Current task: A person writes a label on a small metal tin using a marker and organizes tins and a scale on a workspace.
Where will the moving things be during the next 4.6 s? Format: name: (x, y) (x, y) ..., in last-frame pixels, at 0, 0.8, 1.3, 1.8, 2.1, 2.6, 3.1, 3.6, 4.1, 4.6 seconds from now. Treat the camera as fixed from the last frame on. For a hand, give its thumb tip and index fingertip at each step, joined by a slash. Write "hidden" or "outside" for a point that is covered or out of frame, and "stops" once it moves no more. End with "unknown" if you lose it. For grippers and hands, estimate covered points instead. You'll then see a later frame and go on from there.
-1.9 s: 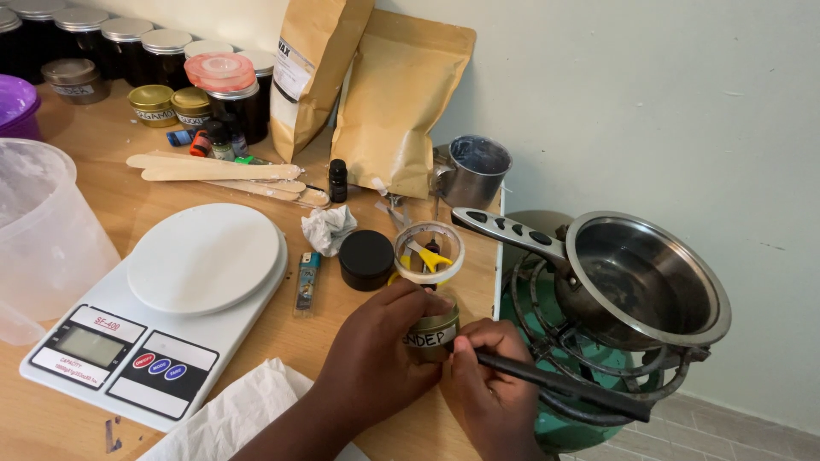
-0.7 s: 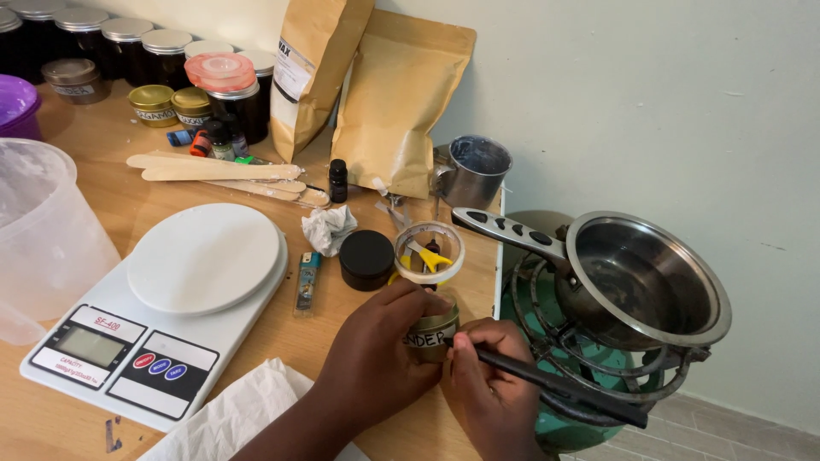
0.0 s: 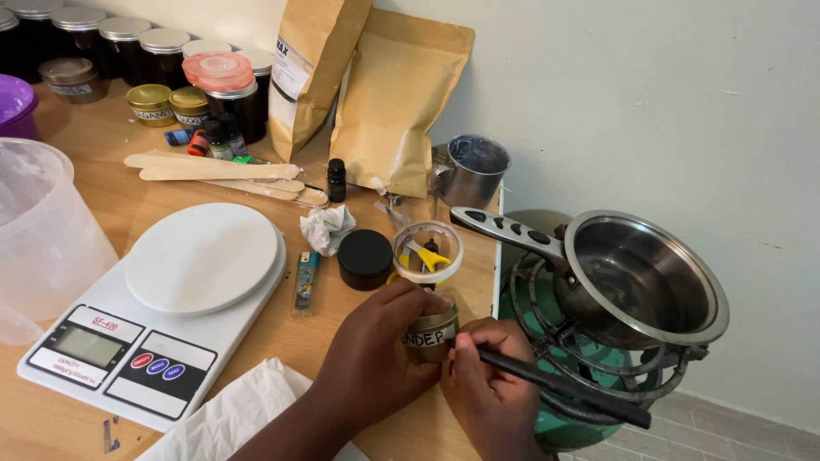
black marker: (545, 380) (546, 380) (545, 379) (545, 380) (545, 379) (546, 376) (546, 375) (546, 375) (542, 380) (526, 380)
left hand: (444, 354)/(447, 314) (445, 354)/(446, 315) (444, 353)/(445, 311) (442, 354)/(443, 312) (444, 354)/(441, 314) (441, 352)/(442, 311) (439, 353)/(443, 314) (444, 353)/(443, 312) (441, 351)/(444, 311) (434, 347)/(428, 253)
right hand: (462, 340)/(467, 348) (463, 338)/(465, 347) (461, 336)/(462, 346) (463, 337)/(464, 347) (463, 339)/(465, 347) (462, 337)/(466, 348) (465, 336)/(466, 348) (464, 337)/(464, 347) (459, 339)/(459, 345) (502, 316)/(494, 298)

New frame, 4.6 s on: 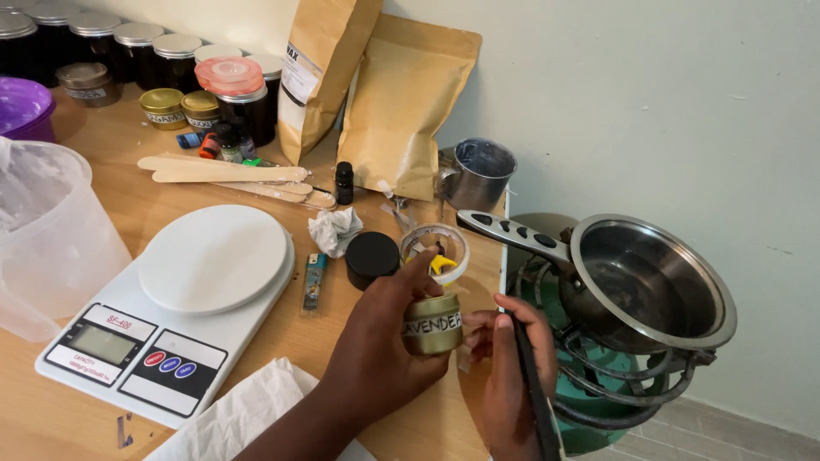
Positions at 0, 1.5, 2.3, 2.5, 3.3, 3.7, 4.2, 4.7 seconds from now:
left hand: (439, 348)/(434, 255) (449, 352)/(456, 312) stops
right hand: (506, 318)/(499, 301) (475, 337)/(476, 350) (471, 336)/(472, 349) (472, 335)/(471, 350) (472, 335)/(472, 350) (471, 337)/(471, 349) stops

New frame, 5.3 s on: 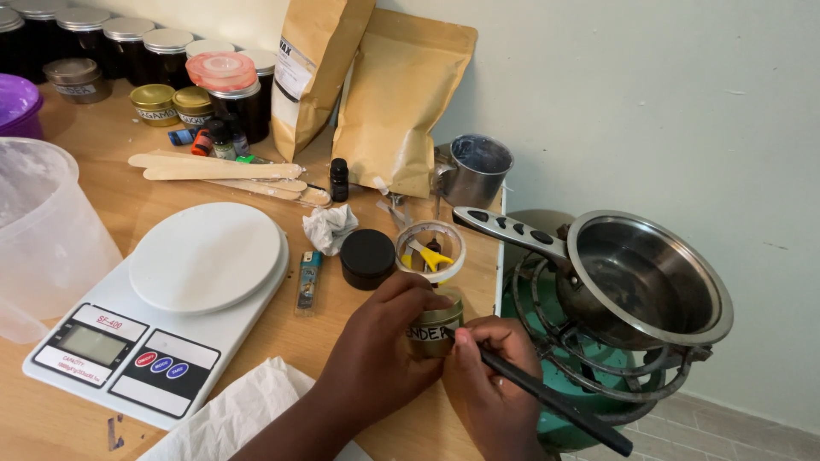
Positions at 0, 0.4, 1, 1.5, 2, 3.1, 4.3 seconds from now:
black marker: (533, 387) (532, 385) (534, 385) (538, 388) (546, 390) (524, 395) (518, 400)
black marker cap: (605, 434) (605, 431) (607, 430) (614, 428) (623, 433) (580, 446) (570, 446)
right hand: (462, 335)/(463, 343) (462, 337)/(464, 342) (465, 336)/(465, 346) (466, 337)/(470, 354) (474, 338)/(478, 355) (468, 347)/(466, 340) (458, 351)/(467, 352)

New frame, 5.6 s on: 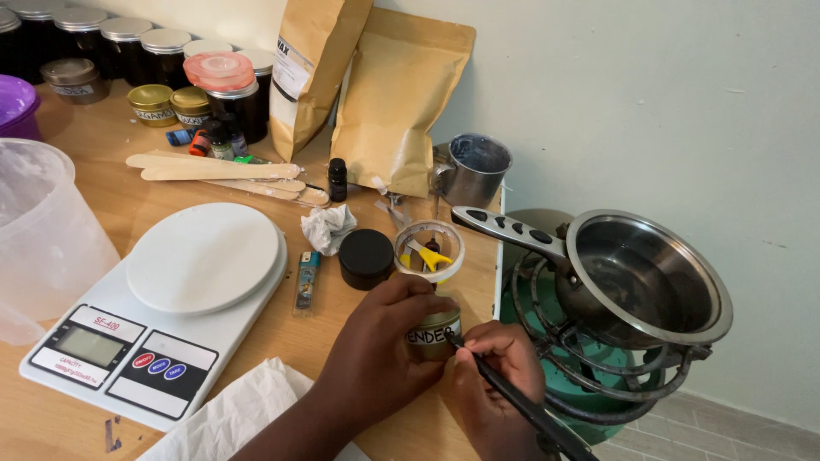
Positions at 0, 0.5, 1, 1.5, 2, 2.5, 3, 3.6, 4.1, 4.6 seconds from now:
gold tin labeled lavender: (433, 330) (433, 326) (434, 327) (437, 323) (438, 323) (438, 324) (432, 324) (420, 311) stops
black marker: (519, 398) (525, 400) (523, 405) (533, 402) (534, 401) (534, 402) (533, 384) (509, 397) (514, 388) (483, 388)
black marker cap: (575, 448) (585, 448) (574, 448) (592, 451) (594, 449) (596, 449) hidden hidden hidden hidden
left hand: (452, 352)/(457, 308) (437, 353)/(453, 301) (439, 351)/(452, 300) (432, 348)/(448, 295) (434, 348)/(447, 299) (434, 347)/(447, 300) (410, 348)/(439, 310) (481, 359)/(515, 370) (508, 341)/(481, 396) (452, 443)/(459, 434)
right hand: (461, 352)/(469, 353) (466, 353)/(474, 357) (466, 360)/(477, 362) (470, 348)/(472, 347) (469, 346)/(469, 346) (466, 346)/(468, 348) (502, 332)/(505, 324) (506, 328)/(496, 300) (498, 356)/(508, 393) (479, 366)/(470, 364)

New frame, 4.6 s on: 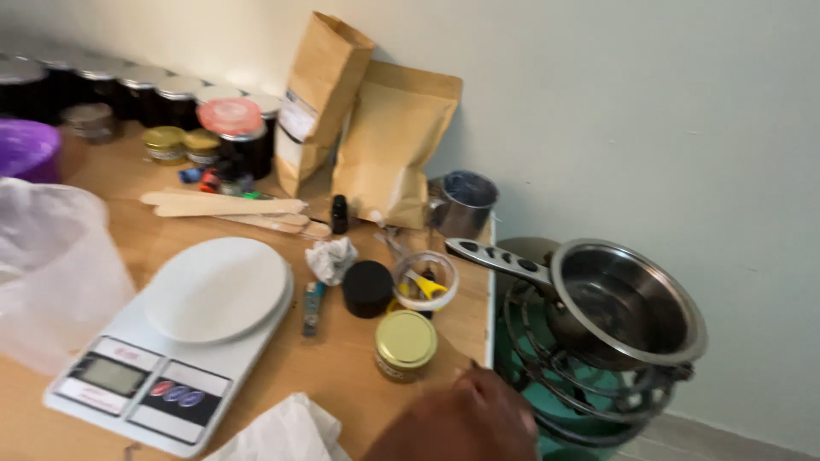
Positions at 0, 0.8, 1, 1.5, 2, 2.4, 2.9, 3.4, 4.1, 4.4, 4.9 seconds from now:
black marker: (482, 416) (440, 416) (455, 419) (456, 431) (448, 427) (448, 410) (459, 414) (433, 400) (432, 410) (422, 414) (430, 400)
black marker cap: hidden (415, 363) (433, 370) (406, 356) (413, 359) (430, 367) (440, 381) (404, 365) (402, 363) (396, 359) (417, 372)
left hand: outside/(455, 458) (398, 325)/(412, 314) (432, 344)/(442, 337) (391, 321)/(395, 316) (394, 320)/(406, 316) (433, 346)/(437, 346) (442, 350)/(446, 360) (386, 324)/(396, 324) (383, 321)/(396, 324) (375, 317)/(388, 319) (409, 334)/(422, 341)
right hand: (474, 392)/(465, 391) (436, 428)/(453, 431) (431, 421)/(448, 405) (456, 445)/(467, 421) (432, 443)/(456, 448) (448, 427)/(449, 433) (443, 402)/(474, 393) (432, 421)/(433, 425) (445, 438)/(443, 436) (437, 449)/(433, 442) (419, 433)/(436, 445)

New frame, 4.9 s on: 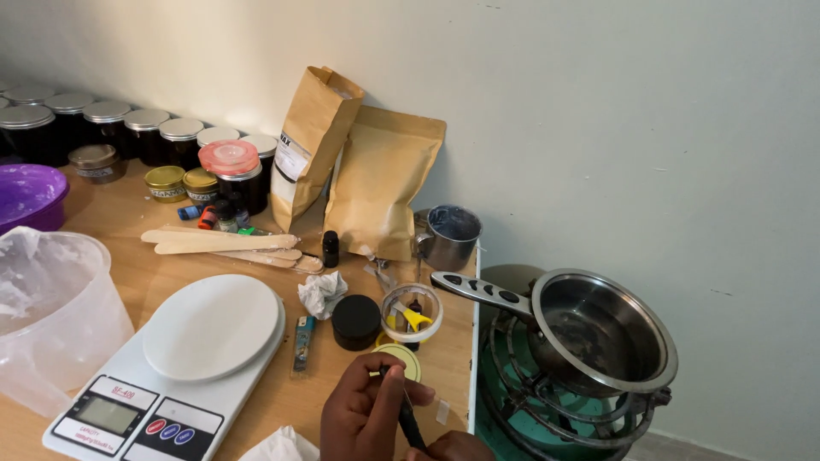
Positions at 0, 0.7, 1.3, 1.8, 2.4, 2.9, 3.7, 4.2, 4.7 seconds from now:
black marker: (410, 426) (401, 419) (318, 341) (304, 406) stops
black marker cap: (400, 400) (392, 398) (317, 336) (306, 390) stops
crumpled white tissue: (322, 292) (322, 292) (322, 292) (322, 292) (322, 292) (325, 289) (312, 300) (303, 300) (303, 300)
left hand: (393, 363)/(406, 369) (375, 362)/(393, 368) (333, 330)/(343, 309) (341, 318)/(340, 292) (254, 304)/(276, 294) (302, 300)/(291, 263) (293, 296)/(298, 268) (276, 265)/(272, 245) (374, 353)/(359, 329)
right hand: (407, 457)/outside (392, 437)/outside (464, 447)/(464, 408) (463, 405)/(463, 400) (457, 403)/(457, 401) (458, 416)/(452, 413) (471, 422)/(462, 421) (467, 421)/(462, 424) (453, 401)/(454, 390)

